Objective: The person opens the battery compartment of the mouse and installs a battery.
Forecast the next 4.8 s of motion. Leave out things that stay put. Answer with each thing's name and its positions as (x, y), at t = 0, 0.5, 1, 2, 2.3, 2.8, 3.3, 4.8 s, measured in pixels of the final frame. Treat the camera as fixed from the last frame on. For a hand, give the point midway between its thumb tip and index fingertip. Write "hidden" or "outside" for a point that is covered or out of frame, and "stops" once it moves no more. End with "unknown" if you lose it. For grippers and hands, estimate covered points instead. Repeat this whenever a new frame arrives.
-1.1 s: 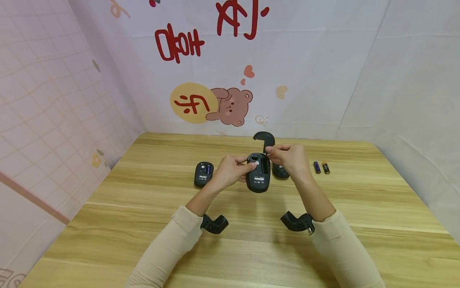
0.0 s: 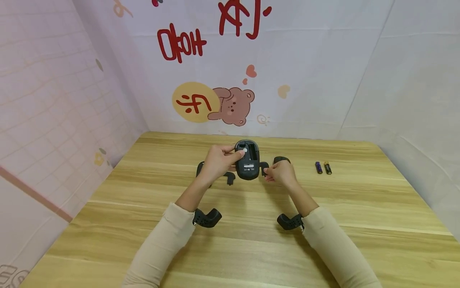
black mouse with grey rim: (247, 160) (249, 162) (250, 162) (253, 165) (254, 165) (256, 167) stops
black curved battery cover: (264, 167) (264, 175) (265, 177) (265, 179) (265, 183) (265, 183) hidden hidden
left hand: (243, 149) (246, 151) (248, 152) (249, 154) (249, 154) (252, 156) stops
right hand: (266, 173) (266, 182) (266, 183) (268, 184) (269, 181) (292, 166) (314, 159) (320, 159)

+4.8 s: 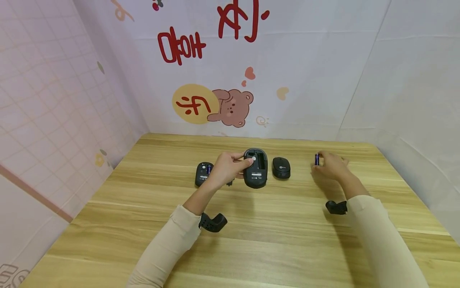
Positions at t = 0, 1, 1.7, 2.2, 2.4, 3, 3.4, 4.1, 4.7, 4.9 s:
blue battery: (317, 160) (296, 154) (288, 157) (281, 153) (276, 151) (266, 150) (264, 153) (262, 157) (261, 160) (262, 161)
right hand: (318, 160) (296, 152) (289, 151) (282, 148) (277, 146) (267, 147) (266, 150) (263, 155) stops

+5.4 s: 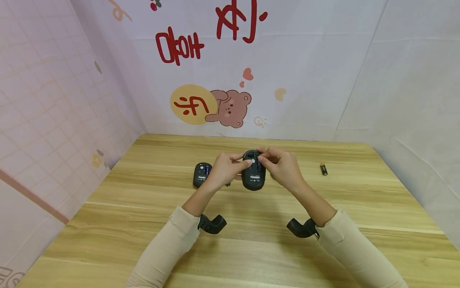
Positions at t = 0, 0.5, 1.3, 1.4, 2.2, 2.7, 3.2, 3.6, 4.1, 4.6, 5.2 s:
black mouse with grey rim: (253, 170) (253, 169) (253, 169) (253, 169) (254, 168) (246, 171) (244, 175) (242, 176) stops
blue battery: (259, 164) (259, 164) (258, 164) (258, 164) (258, 163) (250, 167) (247, 170) (246, 172) stops
left hand: (251, 157) (250, 157) (251, 157) (250, 158) (250, 158) (244, 162) (241, 165) (240, 167) (239, 167) (237, 166) (255, 155)
right hand: (260, 160) (259, 160) (259, 161) (258, 161) (265, 151) (288, 139) (288, 143) (288, 145) stops

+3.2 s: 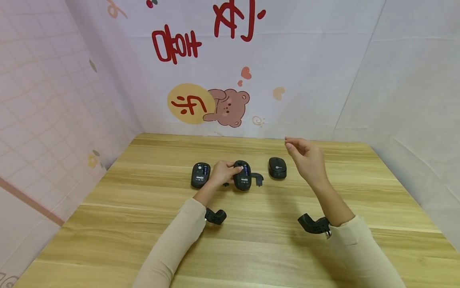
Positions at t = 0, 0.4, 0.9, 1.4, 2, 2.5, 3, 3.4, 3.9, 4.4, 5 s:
black wireless mouse: (277, 168) (277, 168) (277, 168) (277, 168) (277, 168) (277, 168) (278, 167) (278, 167) (279, 163) (282, 154) (279, 150)
left hand: (239, 165) (238, 167) (237, 167) (236, 166) (254, 155) (276, 162) (281, 169) (277, 169) (274, 162) (281, 153) (280, 147)
right hand: (287, 143) (286, 144) (288, 146) (288, 147) (286, 146) (281, 156) (281, 168) (281, 170) (282, 164) (288, 154) (290, 145)

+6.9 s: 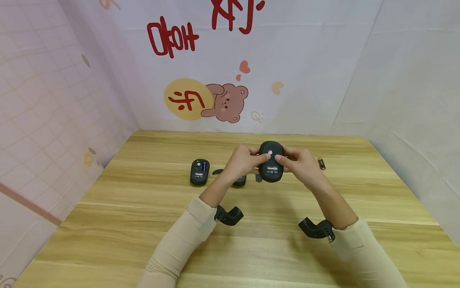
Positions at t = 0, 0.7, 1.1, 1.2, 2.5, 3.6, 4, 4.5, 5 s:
black wireless mouse: (271, 162) (272, 160) (272, 160) (272, 160) (274, 162) (277, 166) (267, 161) (260, 153) (261, 155)
black curved battery cover: (275, 147) (277, 143) (277, 143) (277, 143) (282, 137) (288, 131) (303, 129) (305, 145) (302, 167)
left hand: (271, 156) (272, 154) (272, 154) (272, 154) (273, 156) (276, 159) (266, 154) (258, 148) (260, 149)
right hand: (276, 150) (276, 149) (277, 149) (278, 149) (280, 148) (290, 142) (306, 136) (311, 149) (308, 170)

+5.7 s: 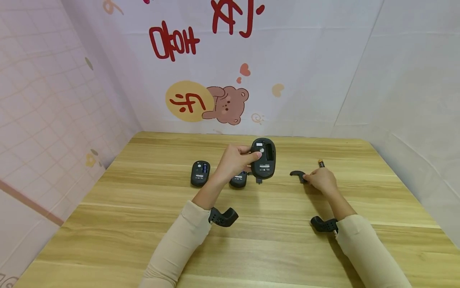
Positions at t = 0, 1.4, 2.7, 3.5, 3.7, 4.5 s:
black and gold battery: (321, 165) (321, 165) (322, 164) (313, 161) (306, 162) (291, 149)
right hand: (309, 181) (323, 158) (323, 166) (313, 162) (307, 160) (292, 146)

